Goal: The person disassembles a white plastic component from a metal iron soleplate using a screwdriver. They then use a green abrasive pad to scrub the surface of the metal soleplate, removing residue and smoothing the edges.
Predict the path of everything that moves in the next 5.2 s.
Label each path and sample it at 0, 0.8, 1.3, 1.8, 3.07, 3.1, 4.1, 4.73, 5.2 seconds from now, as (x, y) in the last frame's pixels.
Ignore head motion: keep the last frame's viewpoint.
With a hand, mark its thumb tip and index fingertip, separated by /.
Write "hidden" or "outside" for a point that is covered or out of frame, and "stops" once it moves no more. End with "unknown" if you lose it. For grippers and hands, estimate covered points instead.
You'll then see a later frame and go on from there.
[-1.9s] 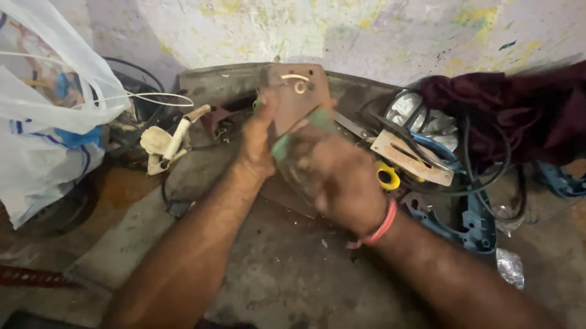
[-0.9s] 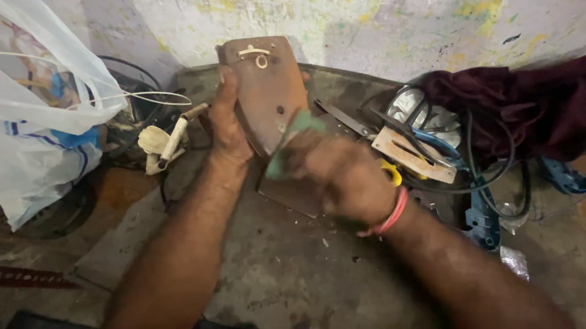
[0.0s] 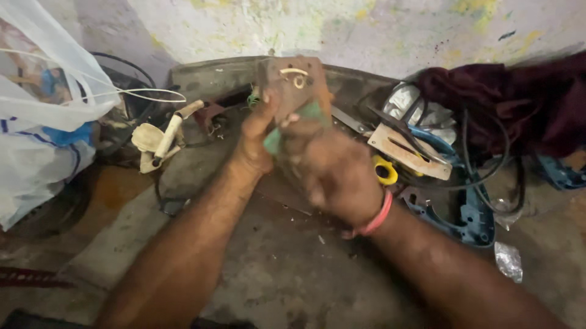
rusty metal iron soleplate: (297, 121) (303, 128) (287, 118) (286, 120) (292, 120) (293, 118) (276, 111) (267, 101) (281, 110)
green abrasive pad: (292, 128) (321, 106) (302, 121) (288, 144) (280, 129) (286, 124) (304, 113) (310, 120) (290, 141)
left hand: (272, 101)/(307, 82) (265, 104)/(302, 71) (253, 89)/(308, 80) (242, 81)/(306, 85) (274, 104)/(298, 62) (272, 103)/(297, 62) (240, 84)/(288, 67) (219, 80)/(270, 58) (246, 86)/(281, 65)
right hand: (314, 153)/(306, 143) (323, 128)/(313, 119) (308, 159)/(309, 152) (306, 171)/(305, 166) (309, 137)/(297, 129) (304, 141)/(293, 134) (311, 159)/(301, 155) (312, 173)/(304, 157) (308, 155)/(300, 146)

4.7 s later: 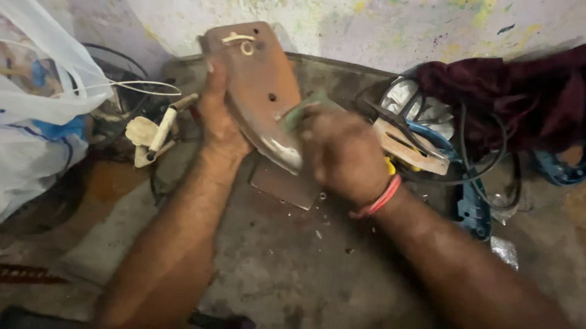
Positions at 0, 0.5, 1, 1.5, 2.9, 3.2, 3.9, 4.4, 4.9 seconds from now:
rusty metal iron soleplate: (260, 91) (276, 101) (298, 119) (278, 99) (296, 108) (304, 91) (290, 122) (287, 123) (291, 122)
green abrasive pad: (305, 111) (285, 132) (314, 91) (317, 93) hidden hidden hidden hidden hidden
left hand: (210, 69)/(263, 47) (238, 76)/(275, 54) (273, 97)/(295, 54) (243, 84)/(270, 50) (244, 74)/(302, 67) (304, 112)/(315, 89) (290, 140)/(304, 103) stops
right hand: (307, 166)/(300, 150) (303, 147)/(294, 138) (316, 116)/(311, 104) (325, 114)/(321, 104) (331, 105)/(328, 86) (337, 98)/(337, 81) (339, 120)/(323, 70) (344, 116)/(331, 67) (349, 113)/(343, 91)

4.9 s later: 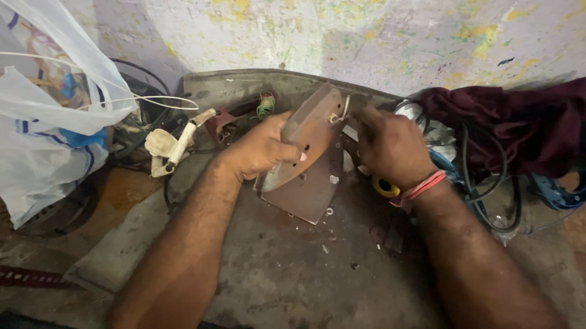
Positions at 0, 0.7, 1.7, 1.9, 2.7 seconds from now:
rusty metal iron soleplate: (300, 139) (307, 138) (306, 142) (308, 138) (314, 130)
green abrasive pad: hidden hidden hidden (319, 129) (308, 141)
left hand: (300, 157)/(312, 125) (313, 159)/(311, 122) (299, 172)/(289, 135) (293, 174)/(287, 133) (291, 173)/(285, 132)
right hand: (355, 133)/(350, 112) (351, 130)/(342, 92) (345, 117)/(339, 103) (303, 174)/(285, 154) (289, 189)/(277, 172)

